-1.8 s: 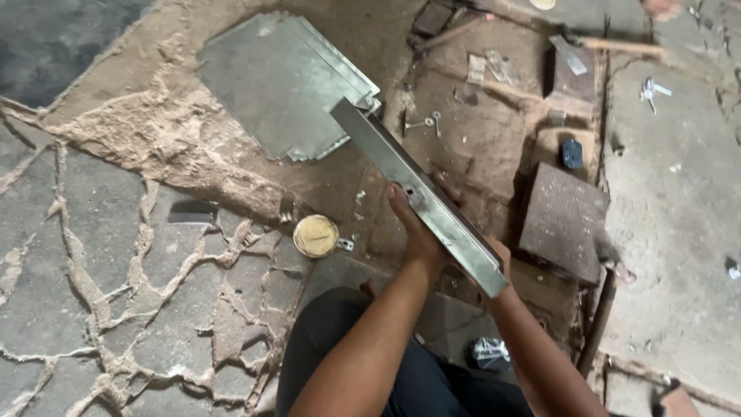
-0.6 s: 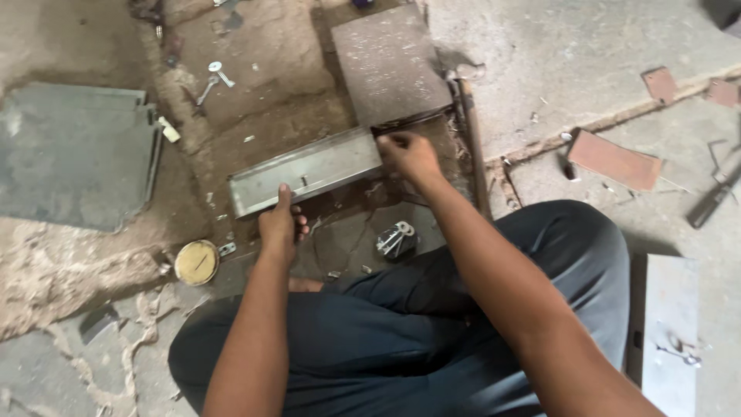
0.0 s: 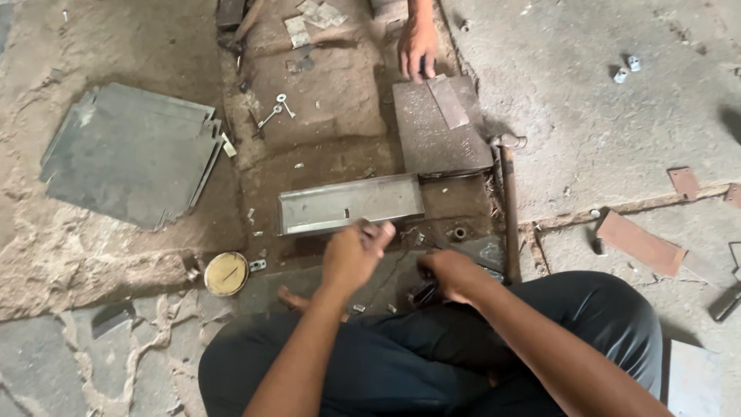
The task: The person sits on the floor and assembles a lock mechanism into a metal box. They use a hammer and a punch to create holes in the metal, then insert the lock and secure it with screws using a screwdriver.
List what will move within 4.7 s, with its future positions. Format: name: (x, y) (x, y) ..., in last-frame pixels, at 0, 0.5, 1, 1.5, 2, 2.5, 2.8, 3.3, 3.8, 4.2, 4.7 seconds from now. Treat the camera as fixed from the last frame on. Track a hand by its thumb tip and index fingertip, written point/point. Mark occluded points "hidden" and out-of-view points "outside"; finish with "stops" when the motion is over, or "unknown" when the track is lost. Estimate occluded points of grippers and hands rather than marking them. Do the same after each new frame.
dark blue lock: (426, 291) (423, 231) (403, 222) (428, 215) (413, 222) (418, 218) (416, 222) (460, 203) (435, 216) (448, 206) (424, 238)
bunch of silver keys: (421, 259) (424, 229) (404, 222) (428, 209) (417, 217) (423, 213) (423, 215) (429, 213) (435, 211) (426, 228) (416, 248)
small clear plastic bag: (425, 292) (423, 231) (402, 222) (429, 216) (414, 222) (419, 217) (417, 221) (456, 201) (434, 215) (452, 206) (452, 246)
left hand: (389, 228)/(376, 237) (416, 235)/(409, 226) (382, 206)/(386, 224) (380, 198)/(391, 220) (389, 198)/(398, 214) (397, 198)/(403, 210) (398, 199)/(406, 210) (399, 205)/(404, 210) (407, 210)/(413, 220) (413, 216)/(419, 232) (404, 209)/(412, 223)
right hand: (437, 282)/(423, 266) (436, 232)/(433, 216) (427, 218)/(416, 228) (444, 210)/(437, 217) (440, 209)/(429, 226) (446, 204)/(434, 217) (452, 202)/(435, 214) (484, 189)/(474, 201) (461, 197)/(452, 217) (475, 194)/(459, 199) (460, 237)/(450, 239)

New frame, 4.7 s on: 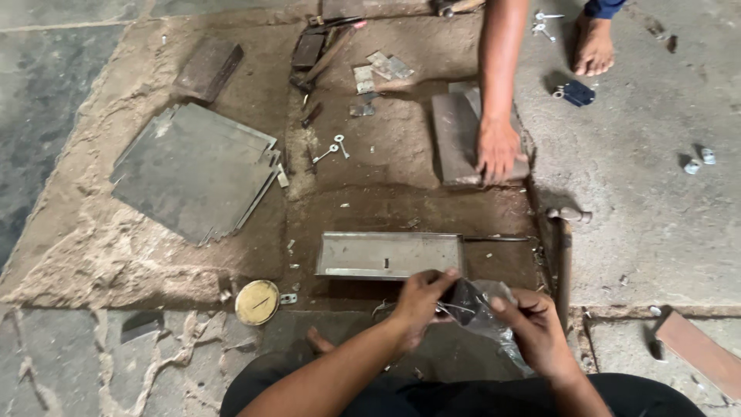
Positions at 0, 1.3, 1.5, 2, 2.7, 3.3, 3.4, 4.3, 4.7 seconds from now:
dark blue lock: (468, 303) (476, 292) (472, 293) (425, 268) (423, 276) (456, 300) (456, 297) (421, 273) (417, 270)
bunch of silver keys: (454, 309) (472, 307) (465, 302) (448, 293) (449, 315) (479, 318) (484, 308) (453, 296) (443, 303)
small clear plastic bag: (494, 316) hidden hidden hidden hidden (650, 293) stops
left hand: (448, 267)/(453, 281) (461, 341)/(459, 273) (465, 314)/(460, 292) (425, 258)/(418, 274) (422, 264)/(423, 275) (450, 286)/(451, 300) (448, 283)/(451, 301) (406, 257)/(414, 283) (403, 254)/(409, 280)
right hand: (503, 308)/(491, 307) (462, 316)/(470, 271) (465, 310)/(470, 267) (449, 314)/(452, 299) (460, 309)/(445, 293) (484, 320)/(492, 311) (486, 312)/(494, 304) (452, 319)/(463, 311) (449, 319)/(451, 300)

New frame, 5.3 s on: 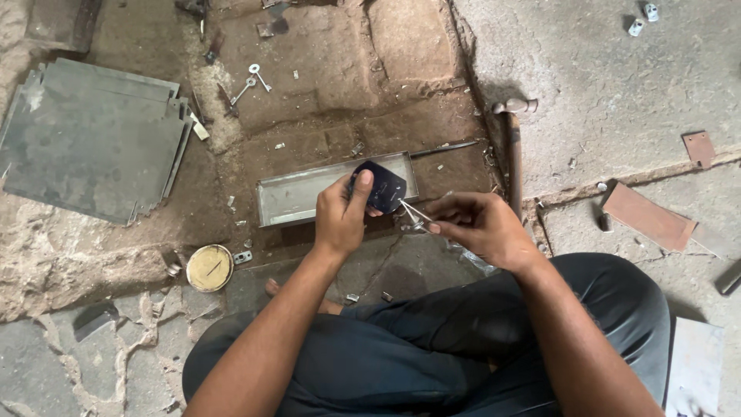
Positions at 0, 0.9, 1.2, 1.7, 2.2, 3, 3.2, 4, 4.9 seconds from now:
rectangular metal tray with keyhole: (330, 190) (330, 190) (330, 190) (330, 190) (330, 190) (330, 190) (330, 190) (402, 241) (397, 243)
dark blue lock: (380, 186) (382, 196) (397, 216) (394, 220) (394, 223) (411, 242) (412, 242) (501, 178) (468, 204)
bunch of silver keys: (416, 213) (429, 200) (437, 210) (430, 214) (424, 210) (421, 234) (426, 235) (506, 174) (478, 199)
left hand: (368, 171)/(379, 187) (393, 205)/(380, 188) (410, 232)/(394, 202) (409, 244)/(404, 205) (413, 250)/(406, 208) (422, 279)/(428, 213) (410, 272)/(414, 193) (400, 266)/(403, 256) (365, 194)/(342, 162)
right hand: (434, 229)/(431, 212) (459, 198)/(458, 172) (458, 204)/(466, 185) (460, 216)/(461, 204) (451, 207)/(455, 188) (439, 230)/(438, 207) (439, 237)/(437, 209) (513, 173)/(531, 154) (488, 187)/(502, 168)

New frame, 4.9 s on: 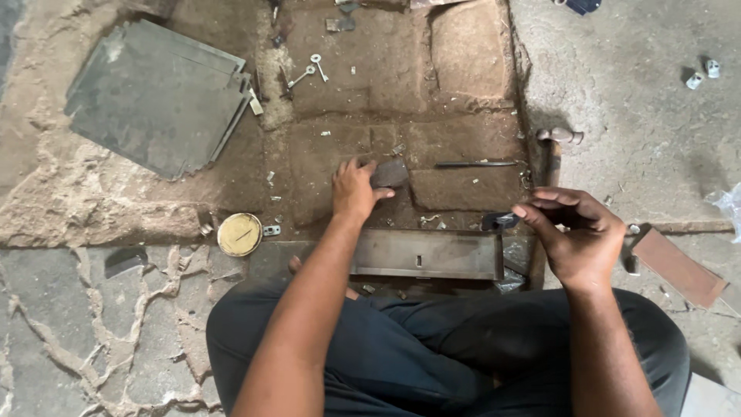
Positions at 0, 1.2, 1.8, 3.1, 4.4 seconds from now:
dark blue lock: (499, 221) (353, 198) (350, 205) (378, 195) (370, 191)
bunch of silver keys: (509, 218) (387, 174) (380, 184) (403, 177) (395, 175)
small dark metal block: (380, 175) (396, 154) stops
ball-peen hammer with wooden handle: (550, 185) (550, 185) (550, 185) (459, 243) (460, 226)
left hand: (391, 195)/(375, 161) (378, 178)/(373, 184) (375, 183)/(369, 187) (399, 175)/(394, 175) (394, 170)/(388, 171)
right hand: (522, 208)/(539, 192) (417, 172)/(415, 157) (407, 171)/(412, 159) (458, 250)/(466, 224) (459, 224)/(468, 203)

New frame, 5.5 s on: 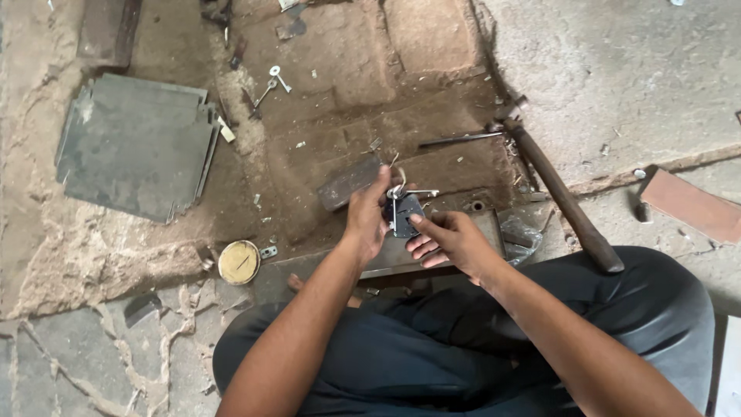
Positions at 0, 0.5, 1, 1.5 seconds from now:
dark blue lock: (408, 215) (408, 213) (421, 211) (441, 221)
bunch of silver keys: (404, 193) (398, 189) (384, 190) (355, 195)
left hand: (387, 171)/(402, 181) (401, 183)/(391, 165) (383, 182)/(381, 168) (356, 186)/(352, 148)
right hand: (416, 217)/(411, 234) (420, 219)/(418, 232) (430, 219)/(431, 223) (447, 226)/(457, 236)

